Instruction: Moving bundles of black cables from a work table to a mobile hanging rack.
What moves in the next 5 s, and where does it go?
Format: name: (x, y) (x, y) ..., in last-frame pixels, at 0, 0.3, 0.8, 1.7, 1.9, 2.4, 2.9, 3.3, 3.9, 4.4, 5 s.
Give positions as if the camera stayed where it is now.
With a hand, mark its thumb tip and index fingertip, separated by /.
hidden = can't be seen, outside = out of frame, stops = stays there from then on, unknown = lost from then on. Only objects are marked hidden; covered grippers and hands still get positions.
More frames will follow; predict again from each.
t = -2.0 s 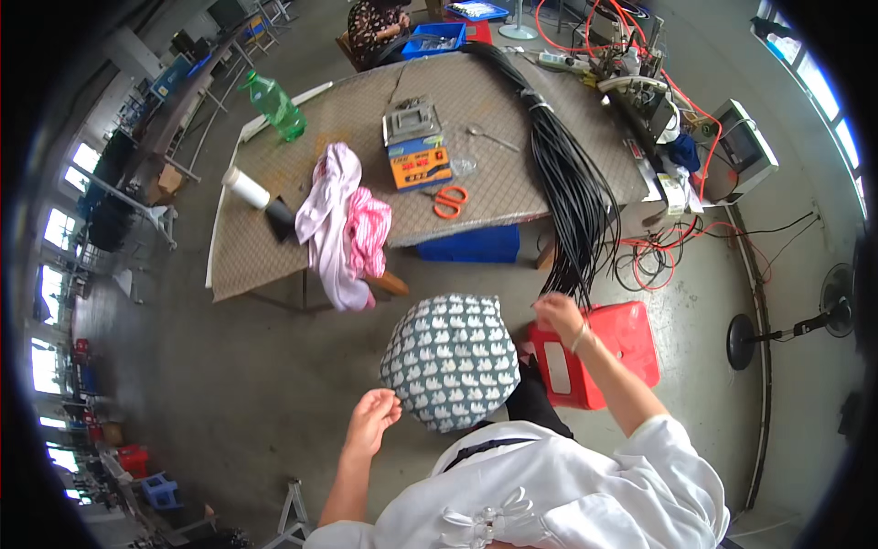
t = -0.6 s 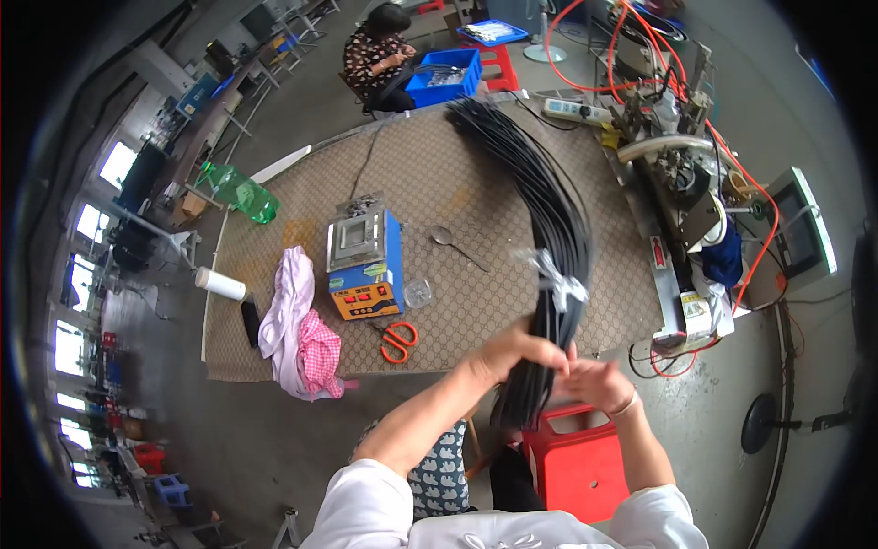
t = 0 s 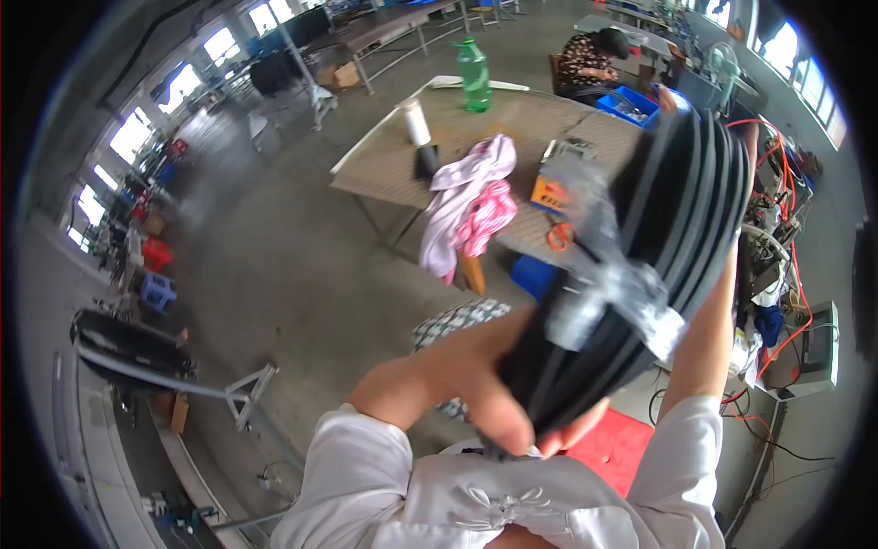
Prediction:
thick black cable bundle with clear plastic tie: (638, 261) (174, 412) (211, 403) (146, 311) (132, 301) (74, 325) (75, 357) (78, 357) (94, 363) (108, 363) (108, 363)
left hand: (526, 467)/(613, 391) outside/(229, 521) (197, 498)/(209, 474) (120, 342)/(130, 331) (113, 324)/(119, 318) (83, 323)/(81, 320) (80, 345)/(80, 347) (77, 347)/(79, 349) (71, 364)/(73, 367) (89, 363)/(79, 370) (204, 255)/(207, 255)
right hand: (755, 126)/(679, 92) (319, 37)/(256, 87) (213, 249)/(197, 280) (151, 240)/(148, 264) (122, 233)/(121, 252) (44, 291)/(46, 304) (53, 368)/(60, 376) (69, 336)/(68, 334) (126, 329)/(130, 333) (248, 273)/(254, 268) (279, 226)/(279, 226)

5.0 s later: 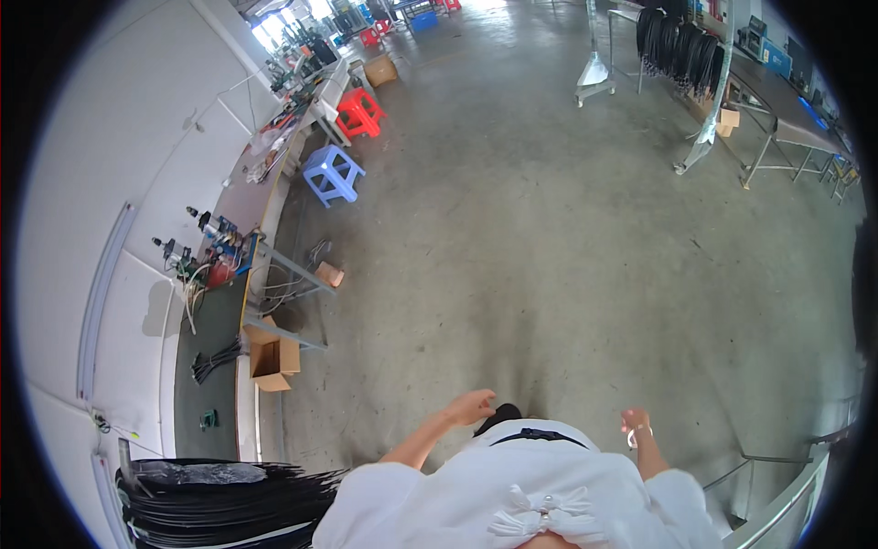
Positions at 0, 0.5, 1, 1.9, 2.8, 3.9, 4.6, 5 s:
left hand: (494, 412)/(494, 399) (527, 361)/(518, 367) (586, 262)/(584, 268) (529, 91)/(528, 97) outside (394, 3)/outside (381, 77)/(380, 82) (385, 76)/(383, 81)
right hand: (620, 420)/(622, 423) (630, 407)/(628, 407) (678, 349)/(676, 350) (632, 206)/(633, 207) (542, 131)/(543, 133) (457, 91)/(458, 90) (433, 85)/(435, 85) (377, 8)/(372, 10)

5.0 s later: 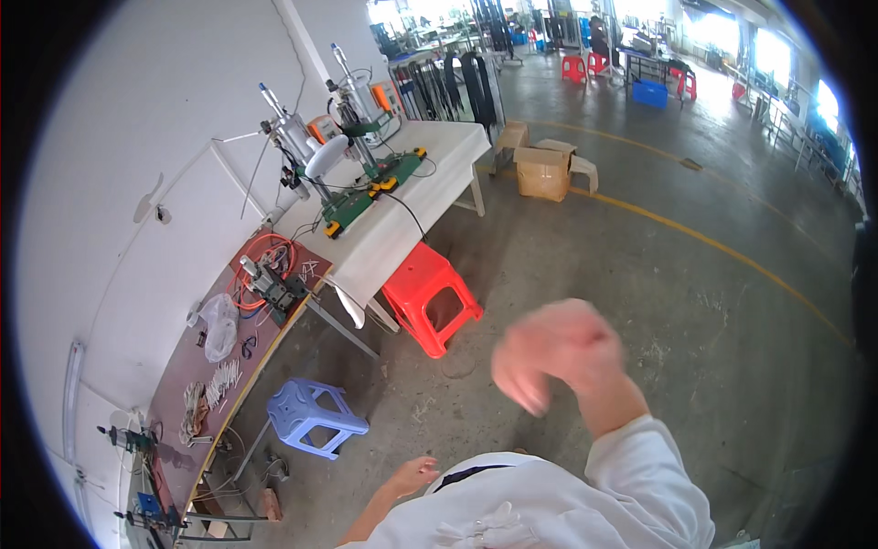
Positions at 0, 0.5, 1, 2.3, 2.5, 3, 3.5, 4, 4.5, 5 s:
left hand: (437, 476)/(434, 465) (429, 493)/(426, 485) (404, 531)/(401, 524) outside outside outside outside unknown
right hand: (580, 378)/(533, 372) (655, 473)/(610, 501) (345, 508)/(349, 506) (328, 532)/(329, 531) outside/(317, 548) outside outside outside unknown

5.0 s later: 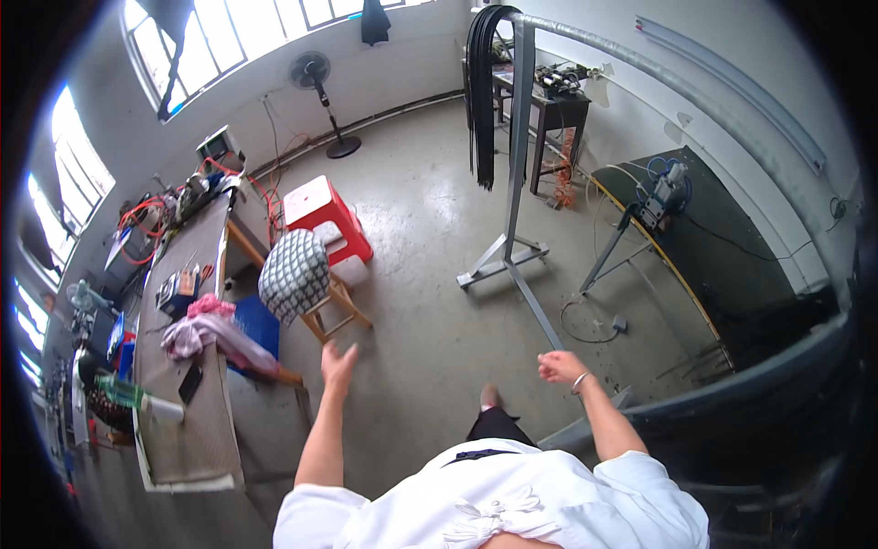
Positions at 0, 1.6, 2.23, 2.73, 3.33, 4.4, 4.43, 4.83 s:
black cable bundle with yellow band: (480, 69) outside (431, 11) (407, 47) (366, 85) (252, 91) (250, 94) (230, 110)
left hand: (355, 347)/(336, 340) (486, 14)/(476, 5) (437, 27)/(423, 19) (399, 93)/(389, 79) (377, 108)/(370, 97) (251, 120)/(245, 128) (252, 124)/(249, 130) (255, 121)/(260, 115)
right hand: (540, 358)/(540, 364) outside/(472, 8) (438, 7)/(430, 11) (428, 49)/(412, 62) (390, 70)/(377, 88) (261, 81)/(243, 104) (257, 85)/(239, 109) (234, 102)/(215, 124)

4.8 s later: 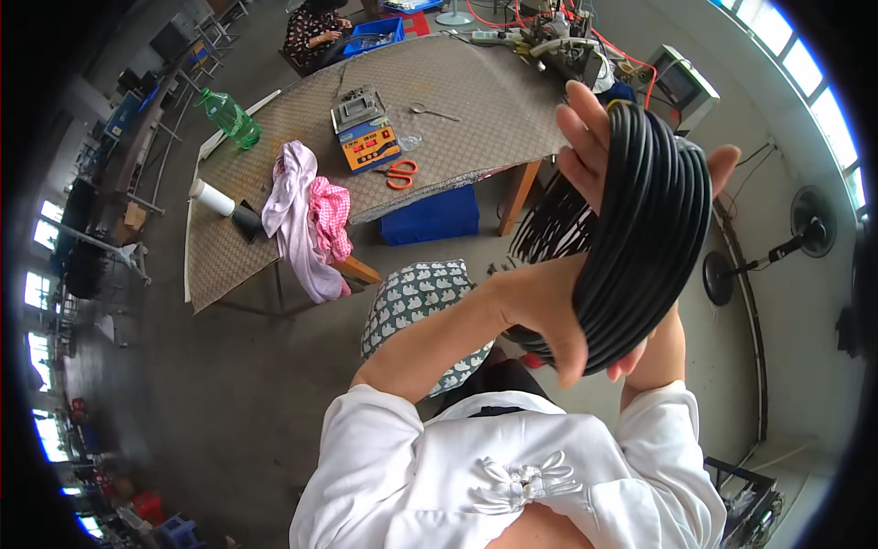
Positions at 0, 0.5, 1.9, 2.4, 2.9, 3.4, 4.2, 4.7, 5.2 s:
black cable bundle with yellow band: (652, 206) (532, 245) (468, 51) (484, 120) (492, 119) (478, 132) (475, 137) (488, 157) (488, 157)
left hand: (551, 395)/(651, 335) (623, 352)/(637, 309) (505, 27)/(505, 29) (510, 107)/(511, 112) (504, 155)/(499, 157) (505, 168)/(486, 171) (479, 174)/(465, 163) (476, 321)/(463, 320) (532, 475)/(536, 477)
right hand: (733, 156)/(601, 100) (573, 195)/(541, 187) outside (508, 138)/(497, 146) (487, 100)/(484, 111) (467, 111)/(473, 109) (464, 113)/(479, 109) (484, 244)/(473, 237) (519, 382)/(505, 379)

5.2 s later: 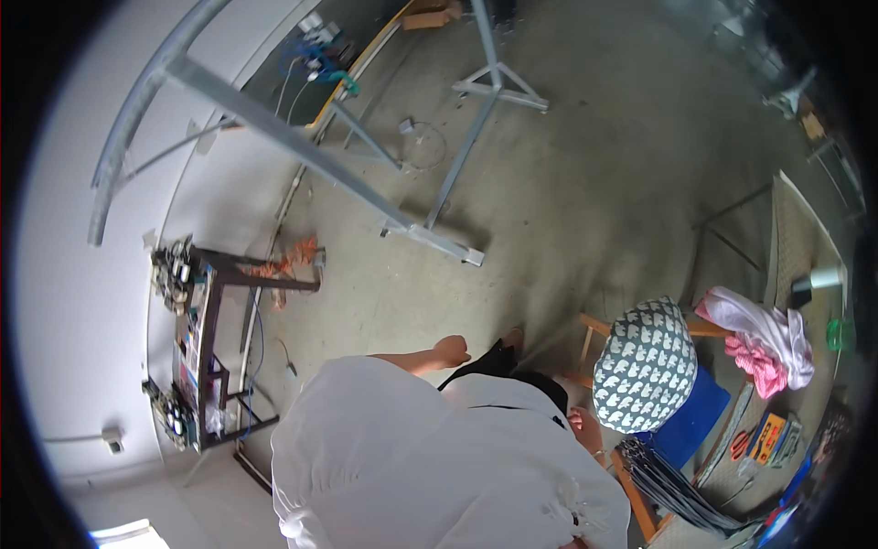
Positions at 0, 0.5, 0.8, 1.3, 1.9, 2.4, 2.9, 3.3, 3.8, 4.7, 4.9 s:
left hand: (470, 357)/(462, 357) (457, 368)/(450, 368) (447, 348)/(438, 342) (332, 191)/(289, 192) (323, 175)/(315, 186) (443, 156)/(446, 165) (572, 15)/(572, 18) (574, 37)/(574, 40) outside outside outside
right hand: (566, 423)/(574, 412) (571, 360)/(576, 349) (567, 344)/(565, 337) (520, 292)/(521, 289) (588, 201)/(588, 205) (619, 160)/(618, 165) (666, 172)/(665, 174) (702, 82)/(702, 83) (703, 61)/(705, 62) (699, 14)/(699, 13) (702, 11)/(701, 10)

